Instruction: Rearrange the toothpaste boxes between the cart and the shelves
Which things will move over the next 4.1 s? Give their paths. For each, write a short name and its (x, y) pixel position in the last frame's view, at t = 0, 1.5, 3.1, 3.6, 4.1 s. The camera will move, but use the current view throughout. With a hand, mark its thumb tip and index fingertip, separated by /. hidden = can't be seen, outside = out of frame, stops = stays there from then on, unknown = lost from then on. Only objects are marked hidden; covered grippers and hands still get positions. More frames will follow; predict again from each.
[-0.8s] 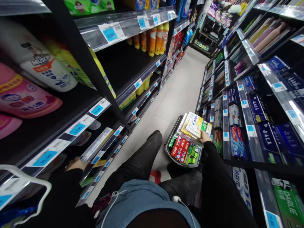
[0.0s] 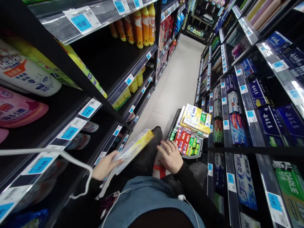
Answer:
yellow and white toothpaste box: (132, 151) (195, 120) (197, 113) (194, 111) (199, 110)
left hand: (122, 160)/(120, 157) (152, 150)/(148, 139) (156, 153)/(149, 140) (152, 149)/(148, 138) (162, 145)/(153, 135)
right hand: (162, 157)/(159, 146) (195, 120)/(195, 112) (197, 120)/(199, 107) (196, 118)/(196, 105) (191, 161)/(197, 153)

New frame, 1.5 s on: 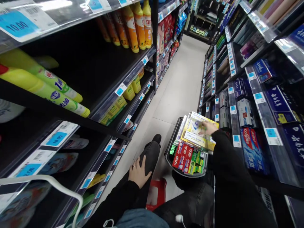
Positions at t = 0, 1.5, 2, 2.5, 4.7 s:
yellow and white toothpaste box: (199, 133) (201, 123) (198, 122) (206, 123) (206, 123)
left hand: (148, 171)/(144, 156) (152, 176)/(145, 158) (148, 170)/(144, 156) (159, 167)/(150, 153) outside/(185, 221)
right hand: (199, 134)/(199, 124) (202, 131)/(203, 115) (201, 130)/(200, 114) (195, 198)/(202, 186) outside

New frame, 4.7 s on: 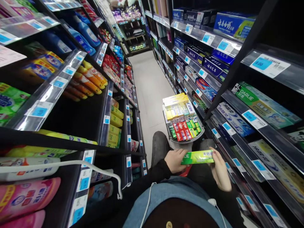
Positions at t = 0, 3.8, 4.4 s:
light green Darlie toothpaste box: (198, 157) hidden (190, 136)
left hand: (188, 167)/(187, 153) (216, 168)/(209, 139) (190, 146)/(186, 142)

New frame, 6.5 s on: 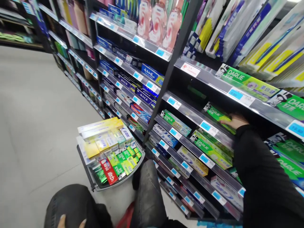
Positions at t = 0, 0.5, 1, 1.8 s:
green Darlie toothpaste box: (220, 118) (192, 138) (158, 150) (132, 159)
right hand: (219, 119)/(228, 118) (195, 150)/(195, 140) unknown

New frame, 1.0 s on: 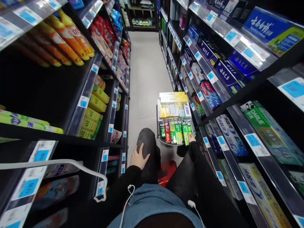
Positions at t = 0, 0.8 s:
green Darlie toothpaste box: (216, 143) (184, 130)

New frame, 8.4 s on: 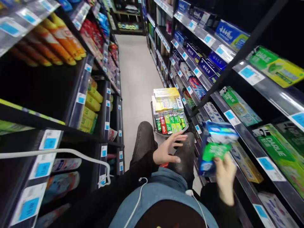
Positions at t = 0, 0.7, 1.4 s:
green and blue Darlie toothpaste box: (216, 149) (166, 130) (167, 111)
left hand: (180, 163)/(183, 132) (153, 125)/(151, 116) (159, 117)/(151, 112)
right hand: (213, 160)/(207, 151) (180, 144)/(178, 132) (190, 128)/(191, 123)

